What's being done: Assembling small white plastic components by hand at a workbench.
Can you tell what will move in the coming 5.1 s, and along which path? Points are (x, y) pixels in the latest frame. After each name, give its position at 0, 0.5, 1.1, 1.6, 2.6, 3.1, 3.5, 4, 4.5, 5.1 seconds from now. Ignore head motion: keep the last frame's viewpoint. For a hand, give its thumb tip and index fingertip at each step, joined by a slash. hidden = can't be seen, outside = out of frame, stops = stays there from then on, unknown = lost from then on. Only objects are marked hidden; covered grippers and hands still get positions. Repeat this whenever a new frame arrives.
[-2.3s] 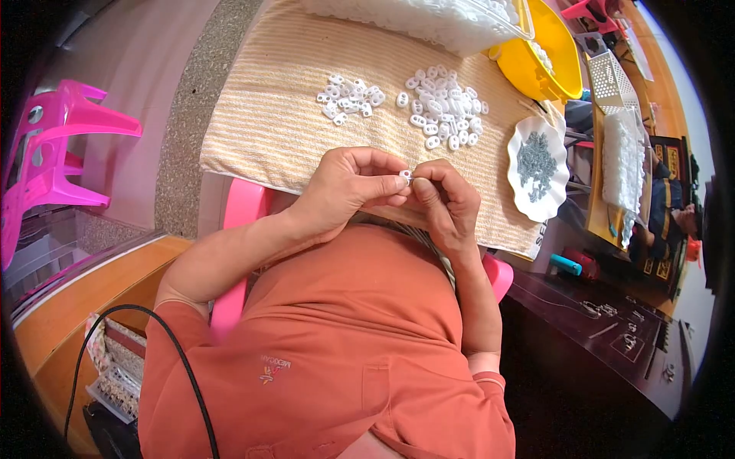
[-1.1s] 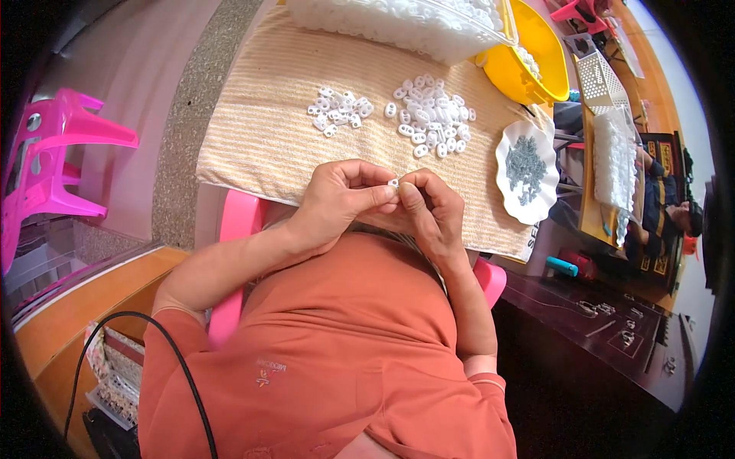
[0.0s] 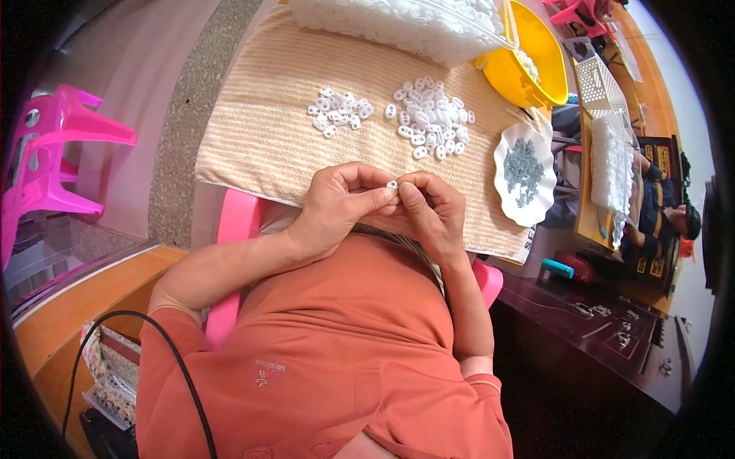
white oval two-hole cord-lock housing: (405, 132) (405, 132) (405, 132) (414, 141) (408, 178) (408, 179) (412, 178) (412, 178) (412, 180) (406, 182)
right hand: (405, 186)/(396, 185) (404, 188)/(398, 186) (423, 148)/(421, 135) (409, 143)/(412, 136) (409, 190)/(408, 167) (409, 190)/(407, 167) (411, 188)/(409, 167) (415, 189)/(411, 166) (415, 191)/(411, 168) (410, 192)/(405, 170)

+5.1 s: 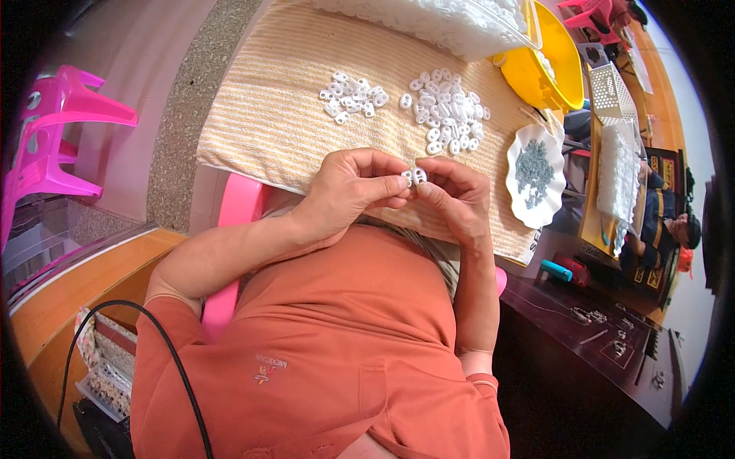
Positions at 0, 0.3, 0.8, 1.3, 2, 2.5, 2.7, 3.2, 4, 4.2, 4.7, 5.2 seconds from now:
left hand: (402, 179)/(406, 170) (402, 181)/(407, 172) (402, 181)/(405, 171) (401, 179)/(404, 173) (405, 177)/(406, 174) (402, 181)/(400, 182) (403, 182)/(401, 182) (405, 184)/(402, 184) (402, 179)/(403, 178) (398, 169)/(399, 168) (344, 102)/(342, 100) (350, 106)/(346, 105)
right hand: (422, 186)/(417, 163) (419, 187)/(414, 164) (420, 189)/(414, 166) (420, 189)/(414, 166) (420, 194)/(417, 167) (411, 202)/(409, 172) (412, 200)/(410, 171) (412, 201)/(416, 177) (583, 91)/(593, 82) (492, 126)/(493, 113) (412, 151)/(411, 139) (385, 121)/(383, 113)

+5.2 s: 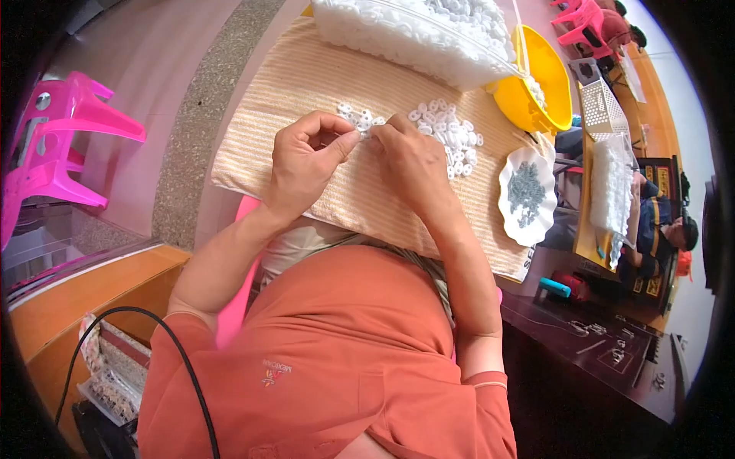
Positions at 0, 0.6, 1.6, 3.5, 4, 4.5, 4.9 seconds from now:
small white plastic cord-lock plunger: (364, 133) hidden hidden (385, 175) (381, 176) (386, 182) (384, 182)
left hand: (355, 136)/(351, 135) (368, 146)/(372, 146) (381, 178)/(385, 173) (380, 176)/(384, 170) (376, 178)/(381, 169) (379, 183)/(384, 175) (378, 184)/(384, 175)
right hand: (386, 149)/(384, 142) (382, 157)/(382, 150) (444, 181)/(448, 176) (425, 183)/(426, 173) (446, 204)/(451, 196) (526, 213)/(530, 206) (520, 209)/(523, 201)

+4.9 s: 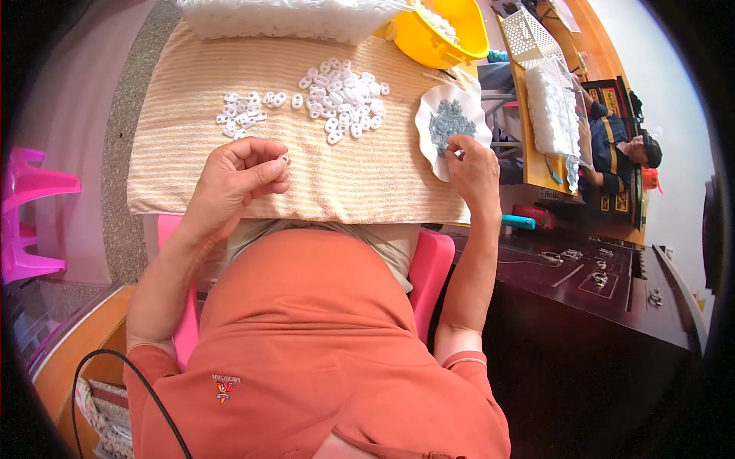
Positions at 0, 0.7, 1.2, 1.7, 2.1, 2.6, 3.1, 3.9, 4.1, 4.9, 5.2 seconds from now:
small white plastic cord-lock plunger: (284, 160) (286, 161) (288, 162) (304, 171) stops
left hand: (277, 163)/(283, 152) (279, 165)/(284, 154) (281, 165)/(286, 155) (297, 176)/(302, 167) stops
right hand: (452, 151)/(454, 142) (455, 152)/(453, 141) (455, 151)/(454, 141) (367, 165)/(366, 159) (316, 178)/(314, 176) (317, 177)/(314, 170) stops

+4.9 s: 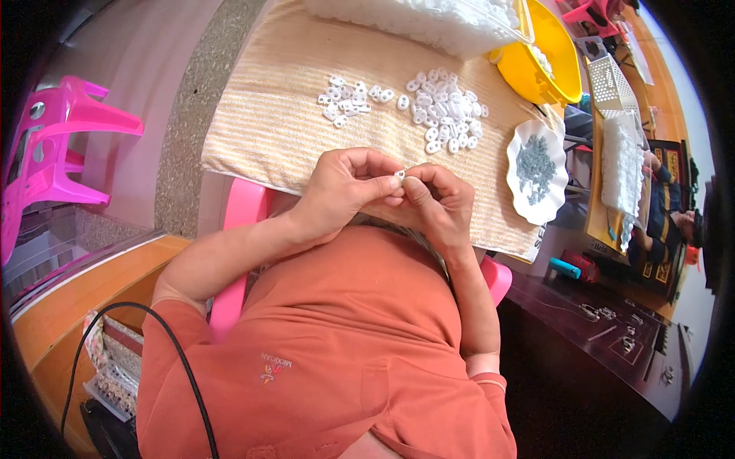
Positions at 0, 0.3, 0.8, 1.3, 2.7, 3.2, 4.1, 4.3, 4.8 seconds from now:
white oval two-hole cord-lock housing: (433, 147) (433, 147) (433, 147) (430, 148) hidden (434, 163) (421, 173) stops
right hand: (409, 180)/(404, 182) (412, 177)/(405, 177) (436, 157)/(441, 147) (431, 155)/(437, 147) (449, 174)/(439, 161) (443, 169)/(437, 154) (423, 184)/(418, 161) stops

